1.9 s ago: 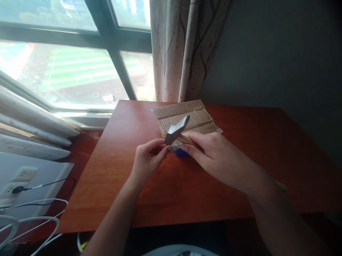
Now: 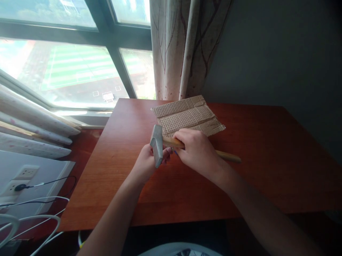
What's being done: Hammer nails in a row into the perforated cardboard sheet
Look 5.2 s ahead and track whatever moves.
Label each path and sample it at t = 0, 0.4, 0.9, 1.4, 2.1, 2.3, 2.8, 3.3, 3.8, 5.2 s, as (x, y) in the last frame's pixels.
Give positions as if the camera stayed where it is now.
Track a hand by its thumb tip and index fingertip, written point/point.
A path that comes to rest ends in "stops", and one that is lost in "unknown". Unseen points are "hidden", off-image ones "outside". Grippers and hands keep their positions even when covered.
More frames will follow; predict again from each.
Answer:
hammer with wooden handle: (176, 144) (177, 144) (177, 143) (178, 143) (180, 142) (198, 138) (230, 126) (227, 126) (189, 140) (191, 135)
left hand: (174, 151)/(168, 159) (175, 151)/(168, 158) (175, 151)/(169, 159) (175, 150)/(168, 158) (174, 150)/(171, 149) stops
right hand: (174, 145)/(178, 149) (175, 146)/(179, 151) (176, 145)/(182, 151) (176, 145)/(182, 152) (175, 143)/(178, 149) (187, 137)/(187, 142) (222, 127)/(222, 130) (219, 129)/(218, 132) (184, 147)/(183, 154) (189, 142)/(196, 153)

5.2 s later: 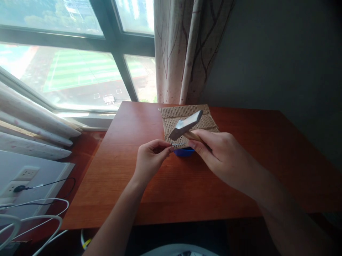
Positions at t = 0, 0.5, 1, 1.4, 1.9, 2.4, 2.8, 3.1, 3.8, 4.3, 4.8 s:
right hand: (191, 143)/(198, 153) (188, 146)/(189, 154) (186, 146)/(187, 153) (187, 145)/(187, 152) (185, 145)/(190, 153) (188, 144)/(192, 153) (186, 146)/(191, 156) (187, 144)/(190, 152) (186, 145)/(187, 154) (187, 144)/(186, 151) (189, 143)/(190, 151)

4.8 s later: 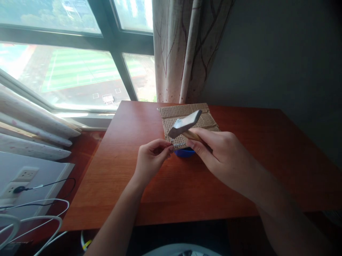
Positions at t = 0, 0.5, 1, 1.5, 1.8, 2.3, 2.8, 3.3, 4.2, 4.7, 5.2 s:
hammer with wooden handle: (192, 136) (190, 138) (190, 135) (188, 140) (188, 139) (187, 139) (186, 142) (191, 141) (258, 147) (247, 149) (237, 145)
left hand: (175, 149)/(172, 148) (176, 149)/(172, 150) (175, 151)/(172, 148) (176, 151)/(173, 148) (176, 150)/(173, 148) (175, 150)/(173, 147) (175, 150)/(173, 148) (176, 150)/(173, 147) (166, 142)/(165, 137) (165, 144)/(165, 143) (167, 148)/(168, 147)
right hand: (189, 143)/(190, 151) (187, 144)/(190, 153) (187, 143)/(189, 152) (186, 146)/(189, 154) (186, 145)/(187, 152) (186, 146)/(188, 154) (185, 147)/(189, 156) (188, 146)/(189, 154) (249, 136)/(246, 129) (238, 137)/(241, 133) (226, 132)/(229, 129)

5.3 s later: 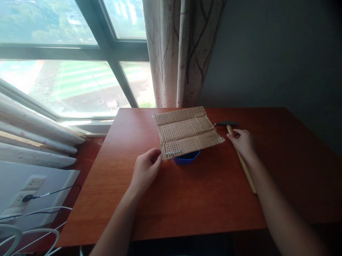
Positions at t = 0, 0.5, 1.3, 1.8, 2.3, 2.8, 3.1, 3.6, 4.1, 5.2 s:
perforated cardboard sheet: (188, 132) (187, 132) (195, 139) (195, 139) (194, 137) (197, 139) (198, 138) (197, 138) (195, 135) (194, 139)
left hand: (164, 157)/(166, 155) (163, 156)/(166, 155) (161, 151)/(164, 152) (163, 151)/(165, 157) (167, 153)/(167, 157) (167, 154)/(169, 160) (169, 155)/(171, 159) (168, 153)/(169, 159) (159, 156)/(162, 158) (171, 159)/(171, 160)
right hand: (227, 134)/(230, 133) (230, 130)/(229, 128) (228, 151)/(227, 146) (203, 173)/(207, 156) (192, 166)/(187, 150) (197, 165)/(189, 154) (196, 166)/(190, 154) (195, 164)/(187, 157) (193, 168)/(184, 161) (180, 165)/(172, 161)

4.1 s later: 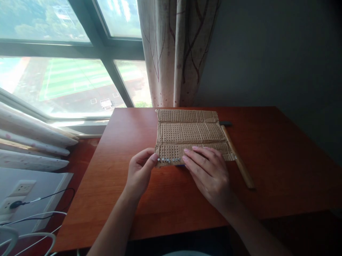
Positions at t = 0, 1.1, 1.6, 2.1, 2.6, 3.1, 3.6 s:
perforated cardboard sheet: (192, 134) (191, 138) (192, 138) (192, 139) (193, 139) (219, 130) (260, 125)
small blue plastic container: (181, 166) hidden hidden hidden hidden hidden (238, 142)
left hand: (158, 156)/(160, 158) (169, 158)/(169, 159) (168, 157)/(169, 159) (165, 153)/(167, 154) (168, 152)/(170, 143) (197, 148)/(198, 136) (246, 137)/(244, 128)
right hand: (191, 166)/(183, 160) (178, 164)/(171, 160) (178, 167)/(170, 158) (211, 174)/(208, 176) (203, 164)/(197, 158) (229, 151)/(222, 143) (272, 139)/(275, 133)

